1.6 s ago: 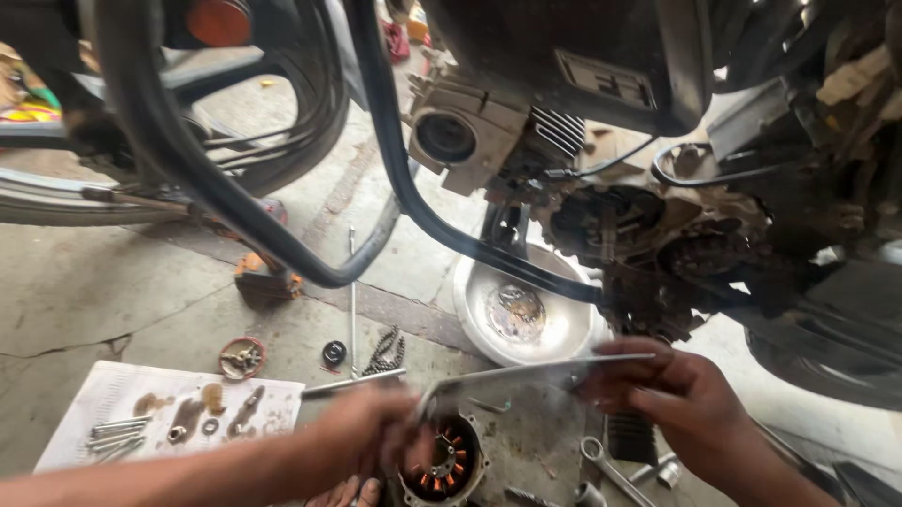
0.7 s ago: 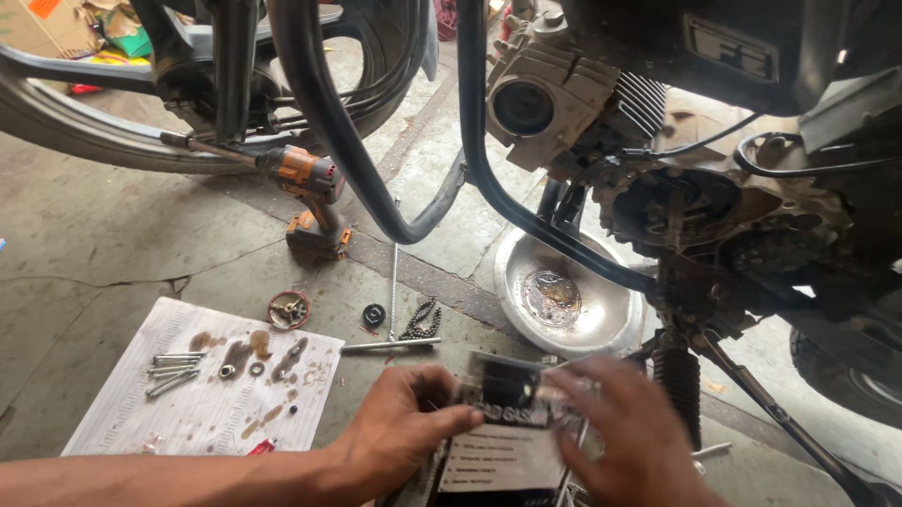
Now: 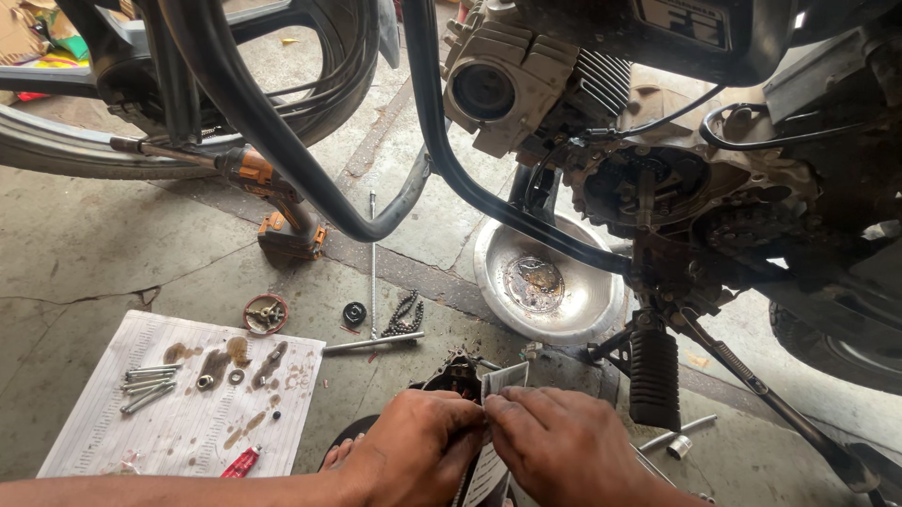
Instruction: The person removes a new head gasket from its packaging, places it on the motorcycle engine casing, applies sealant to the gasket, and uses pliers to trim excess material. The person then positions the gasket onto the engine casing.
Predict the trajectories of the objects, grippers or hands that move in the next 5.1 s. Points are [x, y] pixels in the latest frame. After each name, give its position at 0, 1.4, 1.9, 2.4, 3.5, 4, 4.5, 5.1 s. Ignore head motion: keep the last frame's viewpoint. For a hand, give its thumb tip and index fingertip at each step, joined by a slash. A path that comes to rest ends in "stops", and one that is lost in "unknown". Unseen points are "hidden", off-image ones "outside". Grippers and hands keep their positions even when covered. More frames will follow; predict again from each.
black and white head gasket packet: [488, 444] [501, 457] [491, 461] [467, 458] [483, 430] [473, 437] [482, 432] [499, 427]
left hand: [481, 436]/[492, 429] [470, 436]/[486, 402] [471, 435]/[463, 418] [470, 425]/[459, 407] [450, 396]/[455, 383] [451, 399]/[452, 391] [450, 391]/[460, 382] [451, 389]/[460, 383]
right hand: [492, 430]/[495, 395] [514, 422]/[498, 394] [511, 449]/[488, 412] [477, 454]/[482, 406] [504, 361]/[515, 357] [507, 368]/[515, 365] [517, 366]/[530, 363] [551, 355]/[566, 346]

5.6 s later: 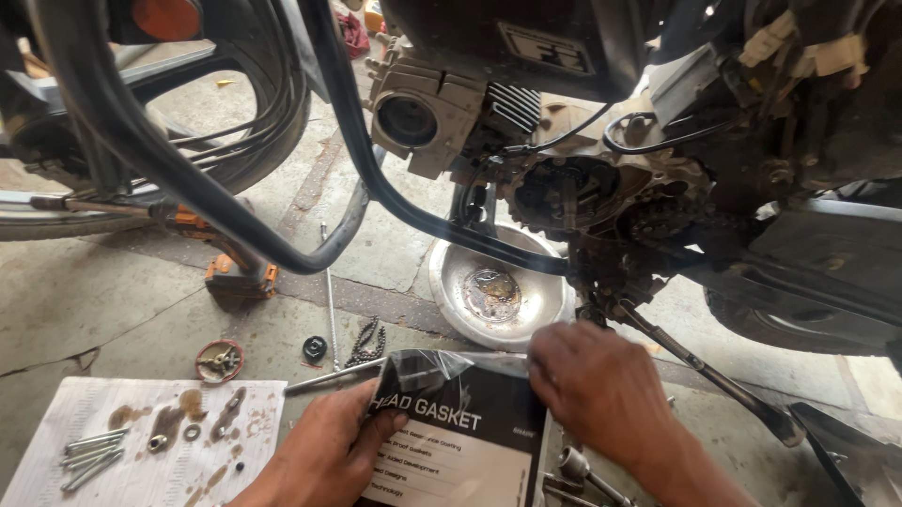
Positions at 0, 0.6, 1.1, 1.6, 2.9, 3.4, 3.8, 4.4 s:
black and white head gasket packet: [455, 444] [456, 425] [448, 375] [469, 396] [501, 415] [480, 412] [467, 405] [459, 415]
left hand: [401, 415]/[414, 393] [402, 382]/[348, 306] [444, 420]/[442, 401] [410, 394]/[419, 378] [395, 405]/[420, 398] [410, 389]/[404, 391] [379, 390]/[403, 367] [413, 422]/[425, 434]
right hand: [530, 364]/[538, 357] [531, 369]/[533, 385] [502, 369]/[497, 379] [547, 341]/[522, 343] [592, 418]/[571, 395] [569, 420]/[547, 400] [552, 424]/[552, 414] [548, 425]/[542, 420]

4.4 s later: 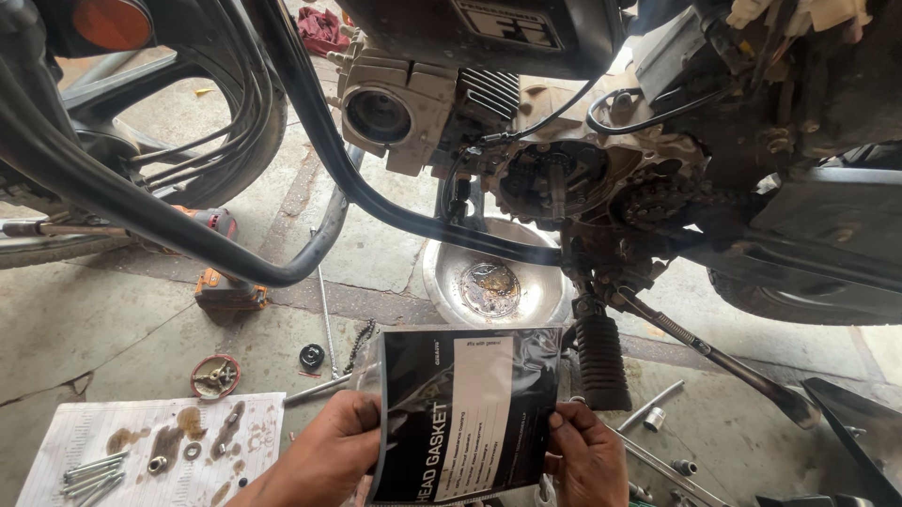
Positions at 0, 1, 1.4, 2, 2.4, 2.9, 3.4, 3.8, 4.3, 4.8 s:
black and white head gasket packet: [462, 414] [467, 408] [510, 443] [497, 447] [438, 439] [426, 428] [416, 437] [414, 454] [416, 457] [406, 436]
thin ring gasket, red and teal: hidden hidden hidden hidden [450, 452] [444, 428] [440, 438] [433, 456] [433, 461] [428, 432]
left hand: [413, 426]/[428, 437] [432, 425]/[448, 426] [493, 495]/[508, 406] outside/[517, 488] outside/[424, 486] [377, 442]/[383, 401] [382, 428]/[390, 406] [384, 449]/[401, 432] [389, 457]/[401, 449] [360, 426]/[372, 413]
right hand: [555, 417]/[548, 412] [549, 412]/[543, 404] [525, 408]/[511, 401] [544, 388]/[517, 378] [542, 394]/[516, 366] [537, 398]/[520, 386] [533, 411]/[511, 393] [544, 375]/[535, 371] [545, 377]/[537, 373] [543, 377]/[529, 370]

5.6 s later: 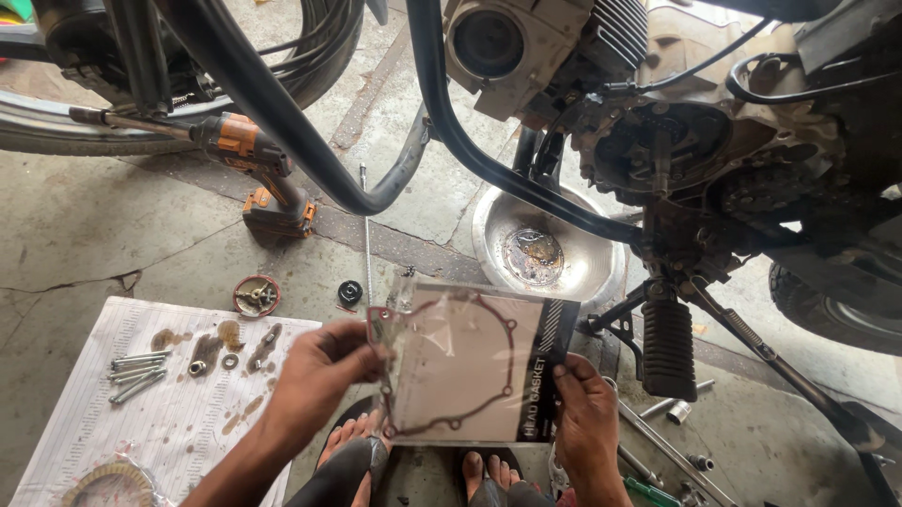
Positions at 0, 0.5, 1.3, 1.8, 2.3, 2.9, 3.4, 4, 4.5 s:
black and white head gasket packet: [476, 366] [496, 356] [500, 352] [502, 352] [465, 341] [190, 408] stops
thin ring gasket, red and teal: [445, 363] [460, 351] [446, 340] [417, 347] [282, 332] [459, 313] [576, 279] [618, 265] [565, 326]
left hand: [378, 351]/[387, 343] [398, 395]/[403, 385] [380, 372]/[386, 366] [345, 381]/[355, 374] [218, 380]/[224, 366] [395, 353]/[416, 321] [585, 260]/[603, 250] [536, 268]/[521, 211] [486, 304]/[495, 289]
right hand: [560, 368]/[550, 360] [568, 364]/[561, 350] [556, 379]/[570, 339] [559, 376]/[570, 336] [522, 358]/[528, 323] [525, 357]/[510, 334] [596, 308]/[601, 268] [675, 300]/[669, 286] [649, 361]/[650, 343]

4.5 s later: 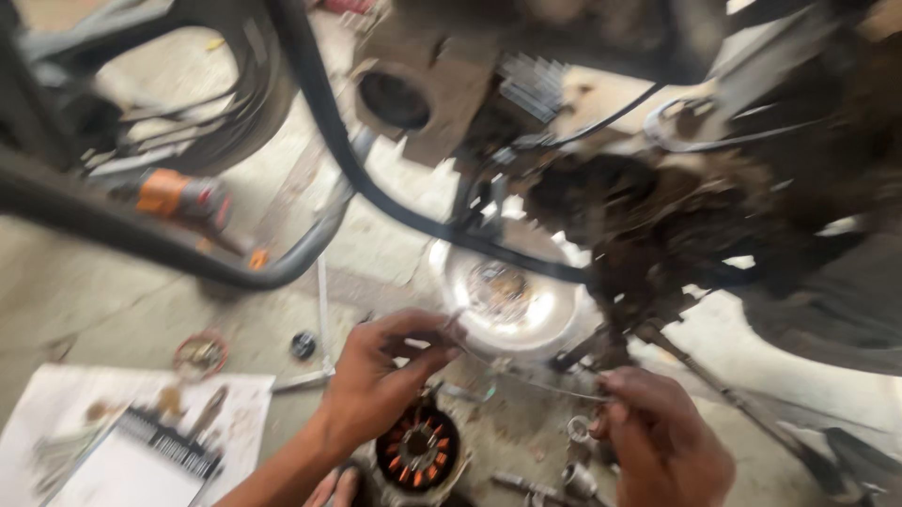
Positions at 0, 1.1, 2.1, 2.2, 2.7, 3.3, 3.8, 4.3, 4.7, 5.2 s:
thin ring gasket, red and teal: [524, 373] [433, 440] [432, 432] [427, 435] [421, 424] [420, 437] stops
red sealant tube: outside outside outside [227, 488] [430, 480] [444, 476] [443, 471] [443, 470] [435, 478] [432, 475]
left hand: [442, 355]/[451, 337] [307, 451]/[297, 407] [235, 501]/[228, 489] [257, 478]/[252, 460] [441, 465]/[441, 440] [451, 498]/[452, 487] [450, 490]/[447, 487] [447, 480]/[442, 473] [442, 478]/[439, 483] [442, 477]/[438, 482]
right hand: [614, 407]/[614, 387] [504, 461]/[494, 429] [483, 505]/[468, 486] [489, 483]/[479, 465] outside outside outside/[435, 502] outside/[434, 493] outside/[426, 494] outside/[423, 499]

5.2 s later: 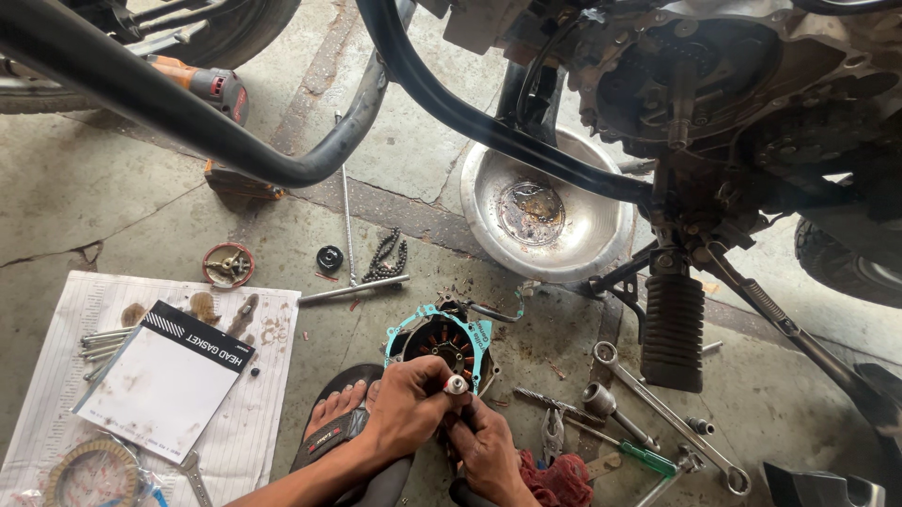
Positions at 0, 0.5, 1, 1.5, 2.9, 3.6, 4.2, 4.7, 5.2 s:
red sealant tube: [455, 386] [457, 386] [449, 384] [463, 391] [469, 395] [473, 391] [461, 384] [450, 390] [441, 386]
left hand: [463, 389]/[459, 393] [469, 388]/[470, 381] [468, 390]/[463, 384] [474, 402]/[463, 393] [480, 393]/[473, 393] [481, 387]/[480, 391] [465, 373]/[463, 369] [472, 393]/[469, 378] [457, 386]/[451, 372]
right hand: [451, 417]/[442, 406] [451, 419]/[445, 425] [447, 423]/[440, 425] [463, 419]/[451, 416] [474, 411]/[459, 419] [469, 421]/[454, 424] [473, 412]/[463, 417] [479, 404]/[472, 407] [482, 401]/[470, 397]

